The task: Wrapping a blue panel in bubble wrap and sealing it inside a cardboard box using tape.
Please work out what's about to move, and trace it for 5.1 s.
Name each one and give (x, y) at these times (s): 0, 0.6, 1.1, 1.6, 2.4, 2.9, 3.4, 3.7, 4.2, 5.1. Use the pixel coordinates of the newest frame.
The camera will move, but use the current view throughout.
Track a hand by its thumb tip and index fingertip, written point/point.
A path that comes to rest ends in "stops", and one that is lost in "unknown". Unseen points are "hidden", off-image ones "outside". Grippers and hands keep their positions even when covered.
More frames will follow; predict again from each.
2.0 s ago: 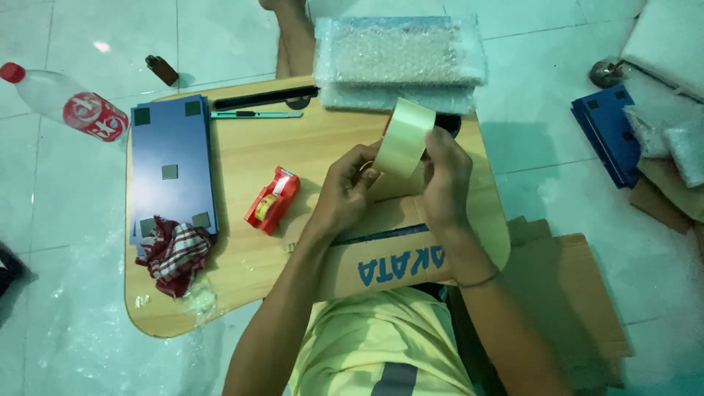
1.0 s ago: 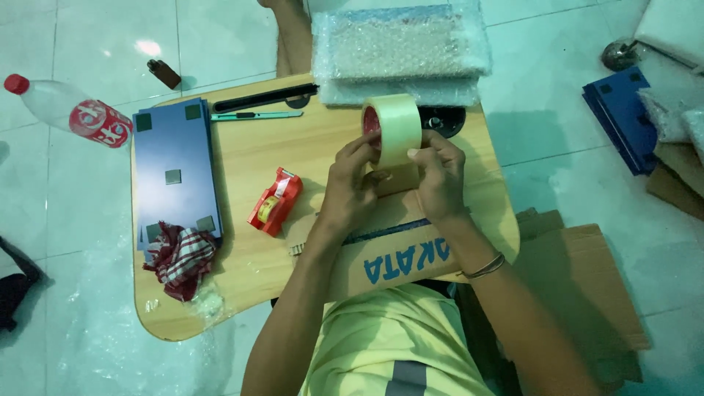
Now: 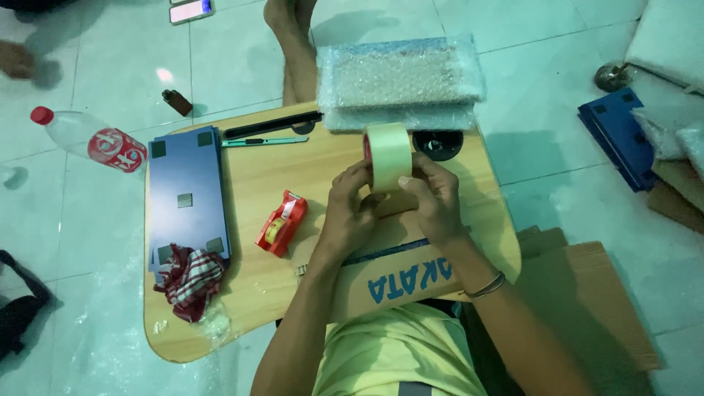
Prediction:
clear packing tape roll: (388, 157) (387, 157) (401, 161) (404, 171) (403, 166) (403, 169) (399, 163) stops
left hand: (382, 195)/(386, 185) (384, 185)/(385, 171) (392, 198)/(392, 185) (386, 204)/(384, 203) (396, 207)/(391, 201) (387, 206)/(389, 200) (388, 199)/(394, 184) (388, 199)/(393, 184) (390, 201)/(397, 178) (383, 207)/(393, 188)
right hand: (401, 180)/(394, 172) (398, 179)/(392, 179) (413, 176)/(402, 182) (417, 175)/(405, 167) (410, 187)/(402, 173) (416, 181)/(405, 179) (410, 191)/(401, 180) (415, 184)/(403, 178) (419, 174)/(404, 171) (415, 178)/(403, 169)

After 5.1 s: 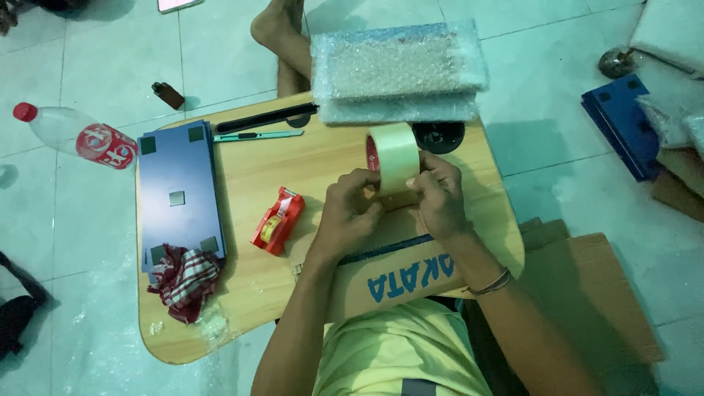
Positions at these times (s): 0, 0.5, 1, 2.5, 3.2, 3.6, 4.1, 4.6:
clear packing tape roll: (393, 157) (391, 162) (389, 159) (378, 156) (379, 152) (380, 151) (375, 157) (368, 156)
left hand: (377, 203)/(387, 183) (380, 204)/(386, 189) (378, 203)/(385, 187) (368, 196)/(376, 169) (366, 190)/(374, 163) (370, 185)/(379, 160) (390, 183)/(379, 169) (387, 180)/(377, 167)
right hand: (409, 172)/(397, 163) (412, 174)/(399, 169) (410, 174)/(399, 173) (393, 167)/(404, 129) (402, 157)/(403, 158) (412, 155)/(410, 163) (416, 157)/(410, 168) (415, 158)/(405, 169)

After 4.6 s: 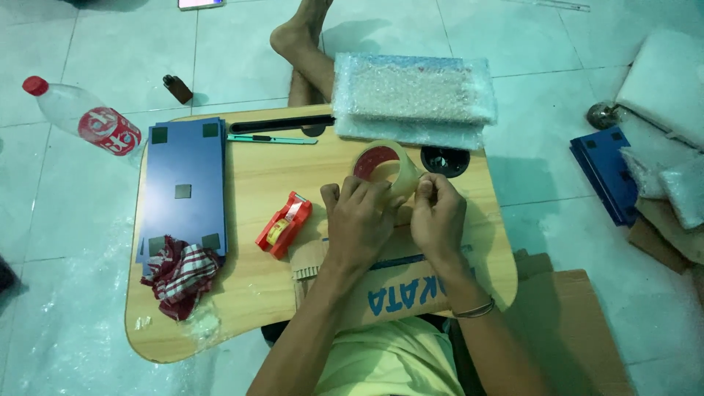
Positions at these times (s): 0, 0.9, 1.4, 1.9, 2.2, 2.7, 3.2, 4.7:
clear packing tape roll: (384, 172) (369, 173) (367, 168) (372, 171) (371, 173) (372, 185) (398, 211) (437, 232)
left hand: (401, 196)/(392, 183) (390, 195)/(383, 185) (383, 197)/(380, 183) (384, 200)/(384, 188) (382, 205)/(383, 190) (400, 200)/(387, 187) (415, 232)/(403, 214) (463, 257)/(456, 224)
right hand: (427, 179)/(416, 189) (427, 177)/(420, 188) (400, 185)/(408, 154) (404, 186)/(405, 173) (405, 185)/(403, 181) (421, 187)/(416, 193) (430, 187)/(430, 188) (463, 212)/(484, 208)

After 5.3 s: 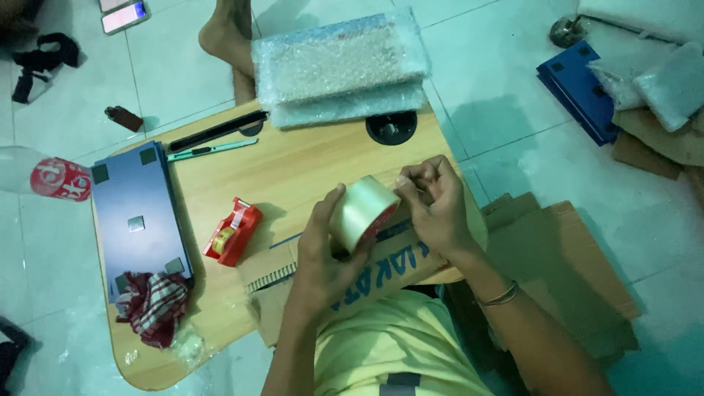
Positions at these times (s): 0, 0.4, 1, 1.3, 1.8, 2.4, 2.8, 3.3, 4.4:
clear packing tape roll: (363, 212) (362, 220) (374, 225) (368, 226) (356, 233) (359, 238) stops
left hand: (373, 245)/(343, 183) (362, 243)/(332, 185) (370, 259)/(359, 182) (363, 258)/(345, 194) (352, 247)/(356, 199) (368, 245)/(365, 206) (367, 248)/(363, 208) (369, 248)/(365, 207) (342, 259)/(377, 220)
right hand: (403, 176)/(425, 179) (414, 193)/(441, 183) (424, 204)/(450, 195) (426, 211)/(455, 199) (430, 221)/(462, 211) (429, 224)/(454, 215) (430, 226)/(444, 217) (425, 227)/(413, 218) (375, 251)/(380, 182)

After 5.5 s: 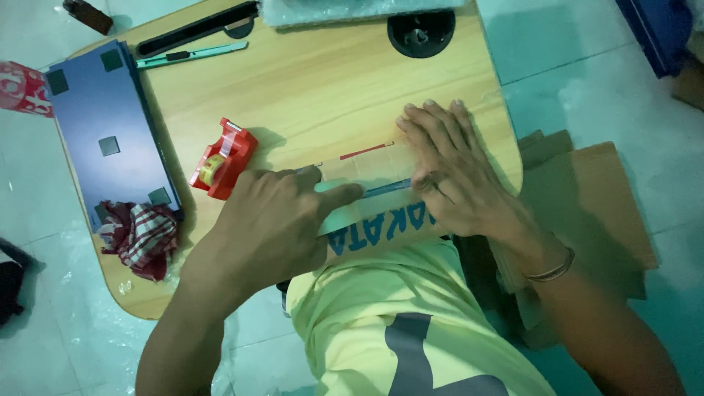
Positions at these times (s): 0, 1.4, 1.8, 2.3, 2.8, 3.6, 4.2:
clear packing tape roll: (330, 207) (326, 201) (332, 202) (333, 200) (334, 208) (305, 214) (303, 213)
flat cardboard box with blue lettering: (339, 200) (338, 198) (340, 198) (339, 193) (336, 205) (351, 198) (353, 200)
left hand: (330, 238)/(350, 185) (340, 199)/(328, 191) (352, 203)/(330, 194) (349, 205)/(332, 192) (349, 210)/(330, 208) (321, 215)/(304, 198) (316, 221)/(294, 213)
right hand: (409, 177)/(401, 120) (401, 172)/(396, 127) (390, 177)/(380, 125) (375, 193)/(363, 136) (373, 158)/(360, 132) (359, 164)/(360, 124) (338, 151)/(352, 118)

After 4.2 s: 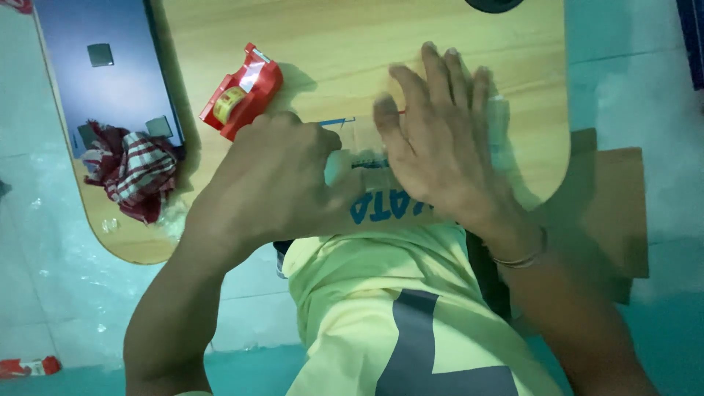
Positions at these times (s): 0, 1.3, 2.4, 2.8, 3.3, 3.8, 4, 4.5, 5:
clear packing tape roll: (330, 169) (285, 176) (268, 190) (269, 186) (273, 181) (271, 190) (269, 186) (244, 187) (244, 187)
flat cardboard box with blue lettering: (391, 163) (386, 156) (383, 165) (383, 163) (380, 162) (362, 173) (376, 171) (381, 161) (398, 156)
red tape dispenser: (241, 92) (241, 92) (241, 92) (241, 92) (241, 92) (241, 92) (255, 94) (261, 86) (249, 88)
left hand: (346, 181)/(317, 167) (307, 169)/(277, 171) (261, 197)/(262, 194) (277, 194)/(267, 192) (283, 189)/(263, 157) (279, 197)/(258, 188) (277, 194)/(258, 186) (259, 194)/(248, 179) (261, 187)/(247, 166)
right hand: (379, 103)/(395, 67) (352, 85)/(372, 34) (323, 104)/(340, 57) (325, 102)/(341, 55) (320, 104)/(336, 54) (297, 98)/(324, 44) (291, 106)/(302, 59) (300, 101)/(307, 54) (309, 99)/(319, 58)

